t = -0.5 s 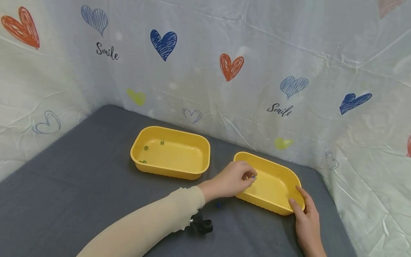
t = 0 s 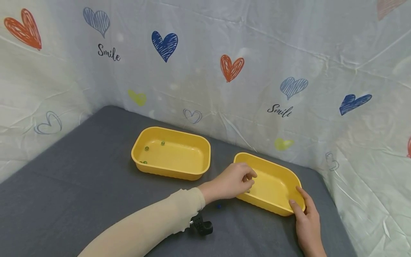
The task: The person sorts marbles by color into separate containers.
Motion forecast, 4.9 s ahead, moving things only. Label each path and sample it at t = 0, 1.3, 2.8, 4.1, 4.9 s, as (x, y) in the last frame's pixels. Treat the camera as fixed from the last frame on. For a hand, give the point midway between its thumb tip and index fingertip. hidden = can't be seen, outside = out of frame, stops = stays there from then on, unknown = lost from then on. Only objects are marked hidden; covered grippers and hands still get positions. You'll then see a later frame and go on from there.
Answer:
blue glass marble: (219, 206) (219, 206) hidden hidden (235, 187)
left hand: (254, 180) (254, 177) (225, 206) (225, 206) (236, 191)

